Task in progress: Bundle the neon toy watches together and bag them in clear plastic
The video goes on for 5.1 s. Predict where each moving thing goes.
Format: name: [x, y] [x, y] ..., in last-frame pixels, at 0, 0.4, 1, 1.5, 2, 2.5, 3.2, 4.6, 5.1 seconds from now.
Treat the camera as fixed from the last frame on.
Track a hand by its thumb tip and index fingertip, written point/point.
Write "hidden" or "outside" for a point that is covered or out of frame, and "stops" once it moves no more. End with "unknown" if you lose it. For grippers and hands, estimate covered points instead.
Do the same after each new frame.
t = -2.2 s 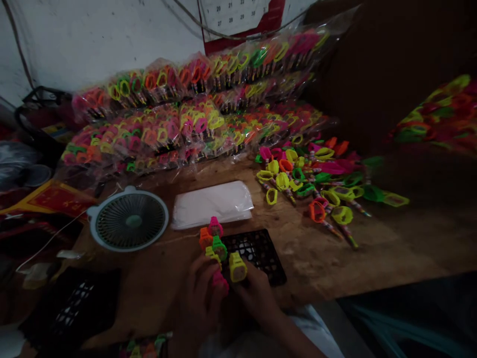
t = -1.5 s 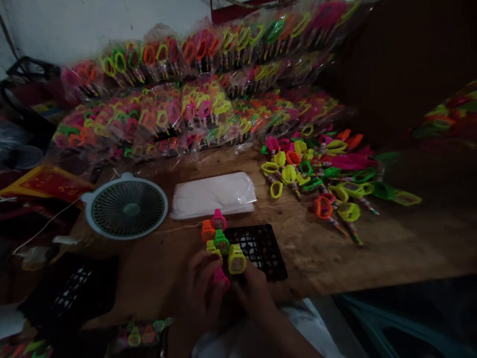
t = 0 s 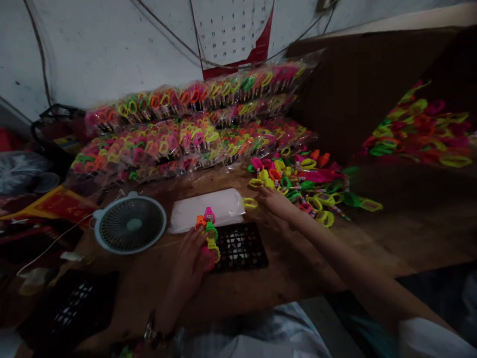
yellow toy watch: [250, 203] [234, 245] [225, 256] stops
orange toy watch: [302, 216] [302, 216] [302, 216] [256, 226] [222, 240] [227, 240] stops
yellow toy watch: [269, 184] [269, 184] [269, 184] [269, 184] [269, 184] [270, 185] [236, 221] [221, 221] [221, 221]
yellow toy watch: [256, 183] [256, 183] [256, 183] [256, 183] [256, 183] [256, 183] [256, 183] [246, 234] [230, 246]
left hand: [204, 251]/[208, 234] [212, 238]/[217, 225] [224, 255]/[217, 231] [217, 260]/[218, 245] [218, 264]/[207, 238] [227, 252]/[225, 234] [223, 257]/[224, 241] [219, 242]/[222, 218] [219, 243]/[224, 223]
right hand: [258, 203]/[251, 201] [222, 262]/[222, 259] [277, 239]/[272, 228] [244, 244]/[243, 240] [220, 254]/[213, 251] [265, 207]/[263, 202] [223, 238]/[223, 235] [233, 251]/[231, 247] [226, 263]/[217, 262]

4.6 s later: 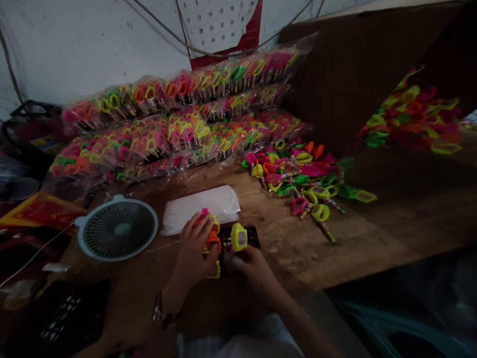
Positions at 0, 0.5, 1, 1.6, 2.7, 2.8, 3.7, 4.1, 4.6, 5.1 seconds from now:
yellow toy watch: [239, 237] [221, 252] [230, 255] stops
yellow toy watch: [320, 213] [320, 213] [325, 213] [233, 225] [226, 235] stops
pink toy watch: [299, 206] [299, 206] [299, 206] [299, 206] [296, 199] [296, 202] [258, 201] [231, 219] [222, 217] [222, 217]
left hand: [213, 243]/[215, 218] [213, 245]/[217, 224] [225, 248]/[226, 237] [220, 251]/[226, 239] [225, 242]/[226, 230] [224, 242]/[226, 232] [223, 238]/[226, 228] [221, 239]/[228, 227] [224, 237]/[220, 213] [223, 237]/[221, 219]
right hand: [228, 251]/[226, 247] [221, 263]/[212, 263] [317, 227]/[315, 223] [224, 241]/[223, 237] [291, 206]/[288, 197] [290, 211]/[287, 207] [242, 217]/[240, 215] [226, 231]/[221, 230] [253, 206]/[245, 196] [274, 202]/[269, 202]

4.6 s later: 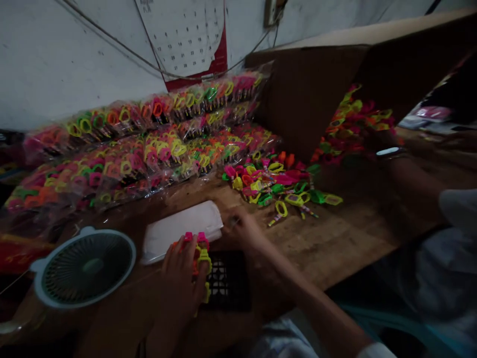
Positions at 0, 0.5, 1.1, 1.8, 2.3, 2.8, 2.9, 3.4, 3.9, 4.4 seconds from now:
pink toy watch: hidden [244, 220] [233, 240] [206, 293] stops
green toy watch: hidden hidden [255, 219] [255, 219] [255, 219] [249, 199] [246, 200] [235, 233] [212, 263] [211, 266]
left hand: [202, 260]/[196, 236] [201, 260]/[199, 241] [167, 276]/[170, 258] [200, 281]/[201, 262] [206, 287]/[205, 263] [207, 287]/[205, 264] [207, 286]/[205, 264] [202, 282]/[205, 264] [202, 281]/[200, 258] [212, 270]/[215, 253]
right hand: [233, 221]/[225, 211] [253, 214]/[248, 215] [226, 257]/[223, 253] [210, 308]/[197, 300] [259, 225]/[249, 214] [256, 210]/[253, 203] [255, 212]/[250, 202] [235, 252]/[231, 247] [216, 280]/[209, 269] [227, 262]/[221, 257]

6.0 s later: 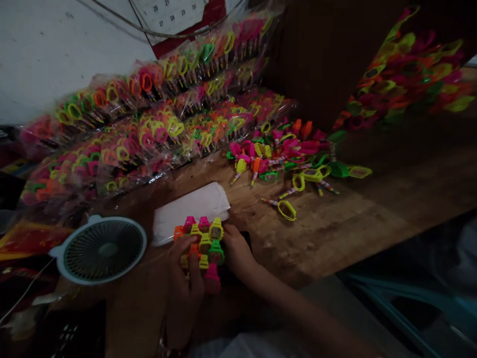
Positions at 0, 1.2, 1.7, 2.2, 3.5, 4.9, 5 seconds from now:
yellow toy watch: [287, 210] [234, 220] [231, 220] [217, 220] stops
orange toy watch: [256, 165] [256, 165] [256, 165] [255, 165] [227, 238] [220, 236] [220, 236]
yellow toy watch: [298, 182] [298, 182] [298, 182] [298, 182] [298, 182] [246, 249] [245, 248]
right hand: [219, 240]/[211, 238] [229, 235]/[224, 229] [229, 232]/[225, 227] [250, 184]/[252, 184] [228, 251]/[219, 241] [231, 259]/[230, 256] [231, 259]/[230, 255]

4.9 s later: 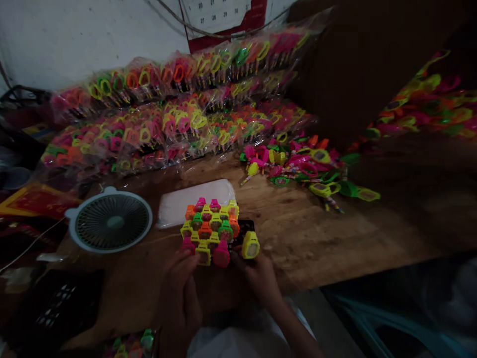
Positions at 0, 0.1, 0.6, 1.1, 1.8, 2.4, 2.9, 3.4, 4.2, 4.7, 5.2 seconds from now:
yellow toy watch: [250, 245] [250, 244] [236, 244] [237, 249] [232, 230] [229, 253] stops
yellow toy watch: [253, 169] [253, 169] [253, 169] [253, 169] [253, 169] [261, 204] [264, 215] [249, 214] [228, 213] stops
pink toy watch: hidden hidden hidden hidden hidden [256, 196] [262, 203] [262, 203] [262, 201] [245, 228] [237, 231]
left hand: [189, 275]/[198, 258] [195, 276]/[204, 258] [227, 231]/[234, 214] [225, 241]/[232, 231] [235, 238]/[237, 221] [236, 235]/[234, 215] [217, 239]/[222, 223] [220, 241]/[225, 226] [220, 237]/[223, 220] [224, 224]/[241, 210] [222, 221]/[238, 205]
right hand: [234, 252]/[232, 250] [234, 252]/[232, 249] [235, 259]/[225, 256] [236, 262]/[229, 263] [231, 246]/[223, 242] [262, 206]/[250, 189] [286, 234]/[277, 226] [232, 230]/[230, 229] [275, 215]/[271, 209] [233, 241]/[233, 237] [231, 245]/[226, 233]

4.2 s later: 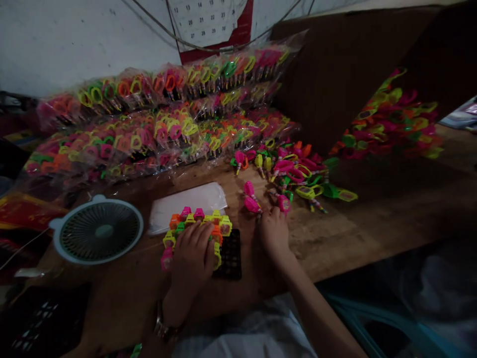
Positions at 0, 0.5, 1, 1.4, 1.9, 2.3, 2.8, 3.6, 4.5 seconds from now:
pink toy watch: [252, 205] [236, 232] [229, 235] [229, 237] [224, 237] stops
green toy watch: hidden hidden hidden hidden hidden [260, 216] [252, 220] [218, 260] [215, 258]
pink toy watch: [249, 188] [249, 188] [249, 188] [249, 188] [249, 188] [244, 202] [240, 199] stops
left hand: [211, 242]/[214, 225] [215, 229]/[232, 214] [213, 225]/[229, 210] [228, 239]/[234, 229] [223, 239]/[229, 232] [222, 240]/[228, 226] [220, 239]/[226, 232] [201, 229]/[211, 219] [205, 243]/[210, 224]
right hand: [265, 218]/[261, 213] [225, 246]/[225, 241] [224, 249]/[218, 238] [225, 243]/[219, 235] unknown

